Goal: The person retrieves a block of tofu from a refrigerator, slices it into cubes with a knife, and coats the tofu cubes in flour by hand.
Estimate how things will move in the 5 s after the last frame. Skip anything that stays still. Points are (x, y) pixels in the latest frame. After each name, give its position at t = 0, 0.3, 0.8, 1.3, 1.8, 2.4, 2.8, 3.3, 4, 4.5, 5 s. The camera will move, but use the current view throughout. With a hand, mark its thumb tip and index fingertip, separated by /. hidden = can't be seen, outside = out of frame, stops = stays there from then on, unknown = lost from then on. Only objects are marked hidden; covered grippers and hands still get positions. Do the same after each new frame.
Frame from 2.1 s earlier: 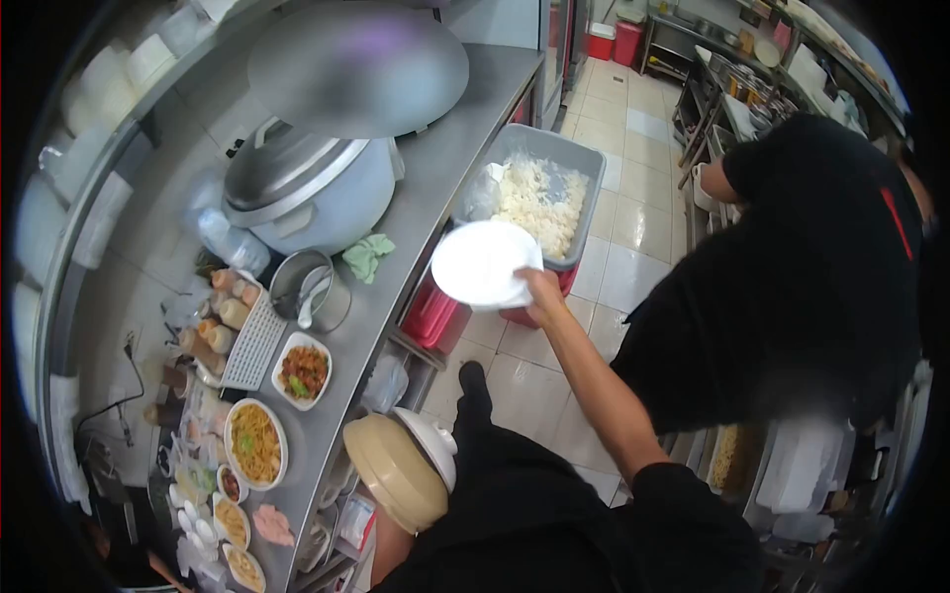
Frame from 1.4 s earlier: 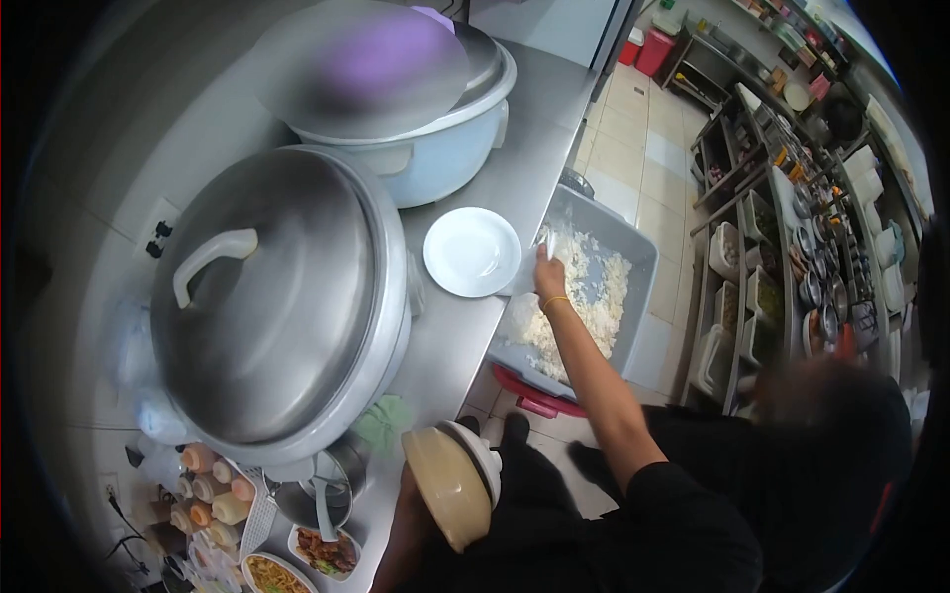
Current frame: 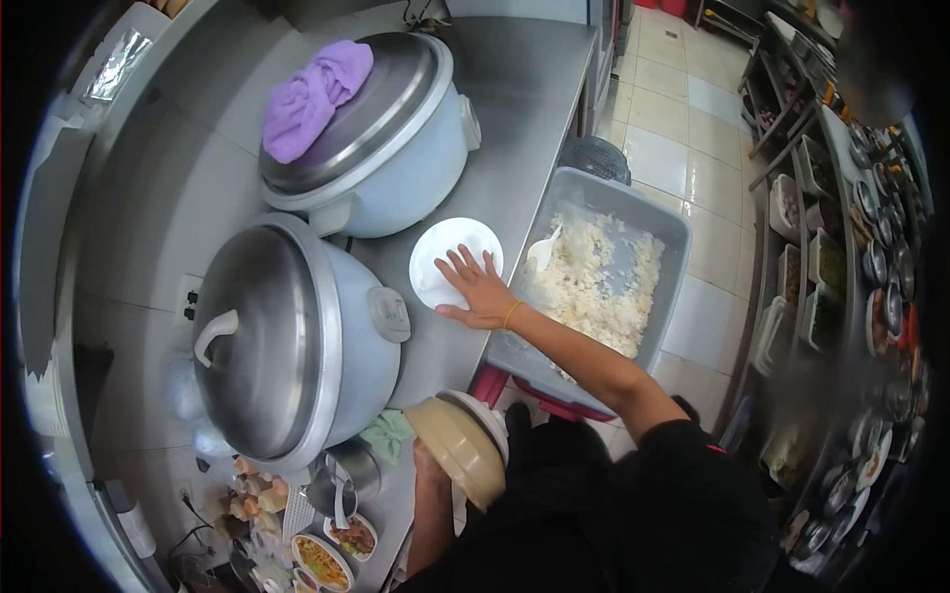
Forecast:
tan clay pot: (457, 449) (450, 399) (441, 252) (441, 254) (457, 284) (649, 269) (742, 196) (824, 155) (849, 154) (868, 168) (867, 172)
white pot lid: (487, 420) (483, 368) hidden hidden hidden hidden hidden hidden hidden hidden (442, 266)
steel bowl of chopped greens and meat: hidden hidden hidden hidden hidden (859, 153) (859, 153) (859, 153) (872, 169) stops
left hand: (445, 425)/(451, 410) (424, 378)/(440, 365) (425, 266)/(431, 259) (413, 263)/(416, 258) (429, 295)/(420, 279) (638, 286)/(612, 270) (729, 180)/(723, 176) (818, 131)/(818, 136) (845, 138)/(843, 142) (849, 122)/(846, 134) (852, 125)/(848, 133)
right hand: (440, 301)/(441, 260) (527, 262)/(525, 255) (507, 254)/(518, 242) (508, 251)/(509, 252) (736, 354)/(739, 347) (755, 406)/(764, 403) (847, 237)/(847, 230) (880, 211)/(881, 215) (876, 183)/(872, 189) (873, 177)/(866, 189) (872, 170)/(876, 191)

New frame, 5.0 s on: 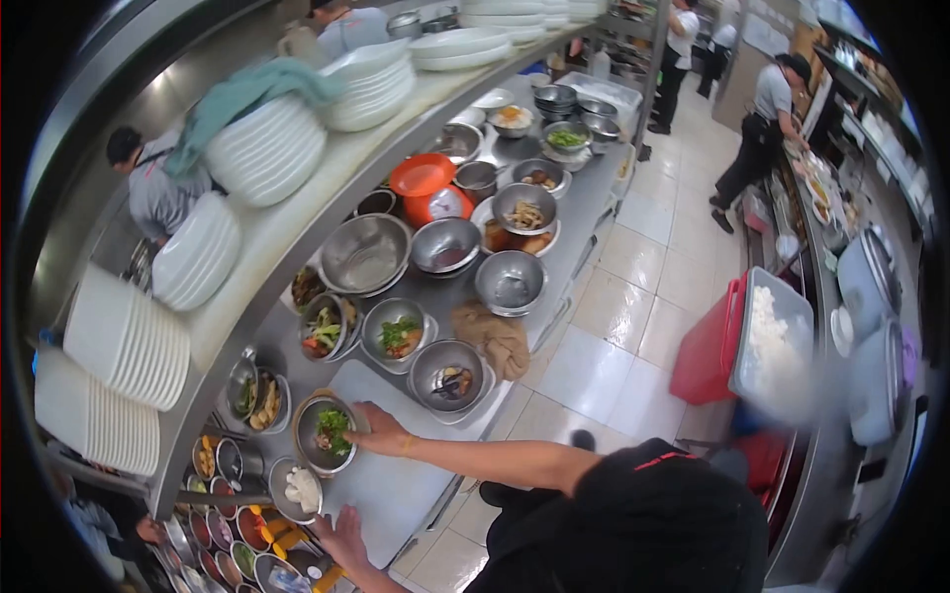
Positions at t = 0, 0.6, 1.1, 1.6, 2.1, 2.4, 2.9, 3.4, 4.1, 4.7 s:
square white dish of meat and broccoli: hidden hidden hidden hidden hidden hidden hidden hidden (611, 197) (714, 159)
left hand: (316, 514)/(324, 506) (605, 414)/(593, 421) (544, 411)/(535, 417) (466, 393)/(484, 382) (435, 377)/(443, 389) (275, 319)/(272, 325) (274, 327)/(268, 334) (269, 325)/(261, 330) (613, 216)/(605, 209) (699, 154)/(700, 154)
right hand: (348, 421)/(361, 387) (690, 354)/(688, 353) (632, 331)/(630, 330) (580, 327)/(579, 326) (586, 306)/(584, 307) (634, 309)/(633, 312) (679, 365)/(681, 369) (663, 353)/(666, 355) (681, 202)/(657, 198) (727, 176)/(719, 177)

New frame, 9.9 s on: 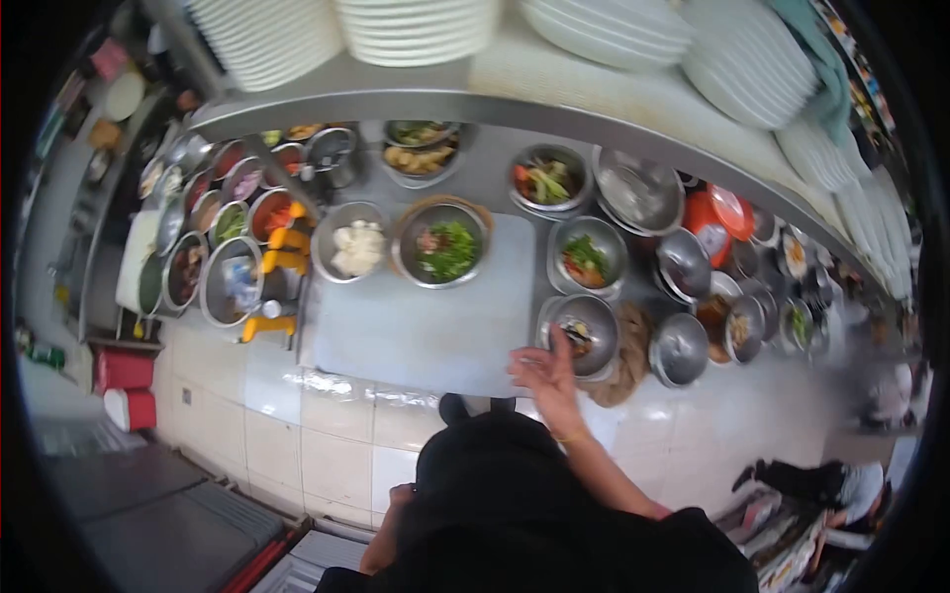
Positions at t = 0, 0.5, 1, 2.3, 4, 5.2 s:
left hand: (417, 485)/(412, 479) (397, 487)/(398, 485) (348, 458)/(353, 456) (274, 382)/(282, 383) (398, 128)/(398, 121) (672, 323)/(667, 323)
right hand: (517, 364)/(551, 321) (487, 343)/(510, 303) (412, 339)/(435, 308) (406, 329)/(434, 313) (528, 500)/(533, 497) (579, 506)/(581, 504)

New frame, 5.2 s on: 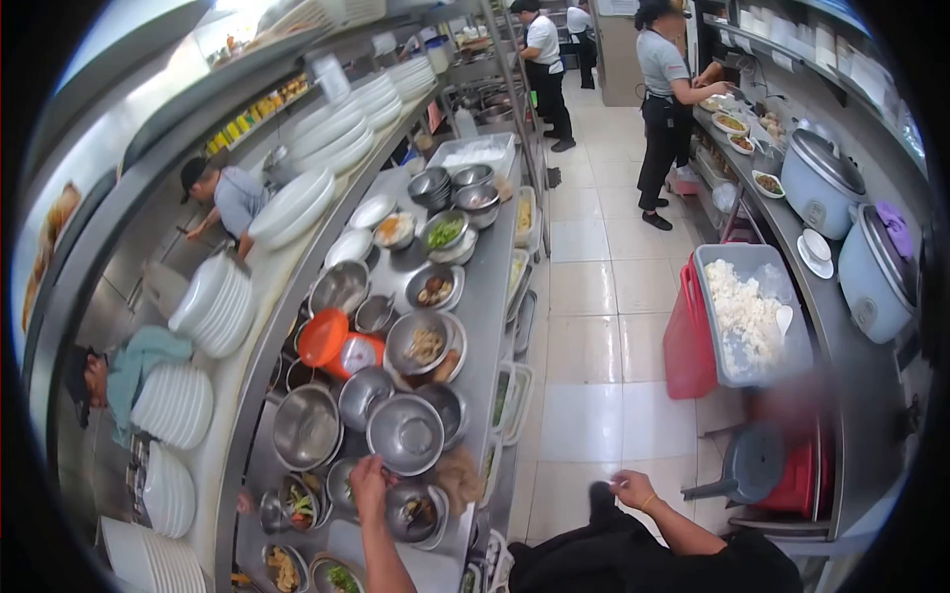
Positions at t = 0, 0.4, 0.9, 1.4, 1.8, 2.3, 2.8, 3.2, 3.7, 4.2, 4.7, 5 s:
empty steel mixing bowl: (405, 433) (429, 416) stops
left hand: (380, 454)/(384, 455) (518, 457)/(507, 454) (555, 388)/(541, 390) (553, 331)/(540, 337) (551, 306)/(540, 321) (561, 311)/(550, 325) (568, 347)/(558, 362) (612, 436)/(611, 439) (583, 399)/(585, 403) (632, 435)/(633, 438) (614, 469)/(614, 475) (592, 504)/(591, 505)
right hand: (611, 484)/(613, 478) (682, 429)/(686, 424) (602, 342)/(604, 337) (595, 292)/(597, 292) (586, 256)/(587, 257) (574, 254)/(574, 255) (565, 271)/(564, 271) (553, 275)/(551, 275) (486, 214)/(484, 216) (475, 223)/(478, 224) (484, 266)/(487, 262) (493, 301)/(492, 298)

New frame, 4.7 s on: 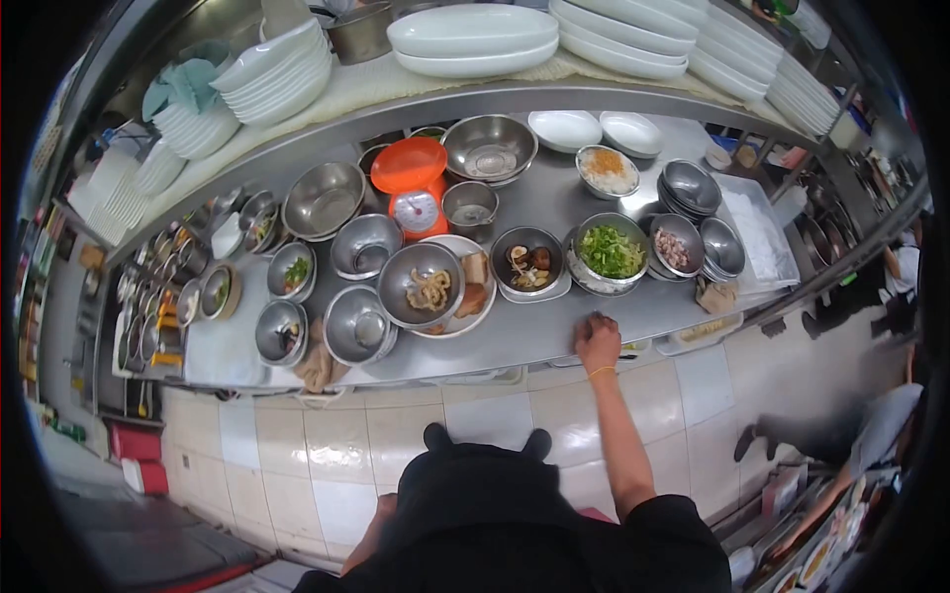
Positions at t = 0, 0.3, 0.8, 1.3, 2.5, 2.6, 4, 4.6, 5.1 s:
empty steel mixing bowl: (258, 209) (258, 209) (258, 209) (258, 209) (232, 233) (224, 242) (229, 339) (197, 318) (183, 321)
left hand: (401, 495)/(397, 495) (363, 479)/(365, 477) (286, 432)/(292, 432) (201, 376)/(205, 375) (190, 351)/(200, 356) (185, 340)/(196, 350) (137, 351)/(142, 354) (113, 316)/(115, 319) (123, 270)/(120, 266)
right hand: (585, 320)/(594, 321) (524, 354)/(532, 349) (309, 381)/(305, 369) (209, 262)/(207, 244) (203, 245)/(200, 242) (191, 274)/(187, 271) (186, 343)/(197, 334) (154, 315)/(165, 301) (140, 307)/(154, 305)

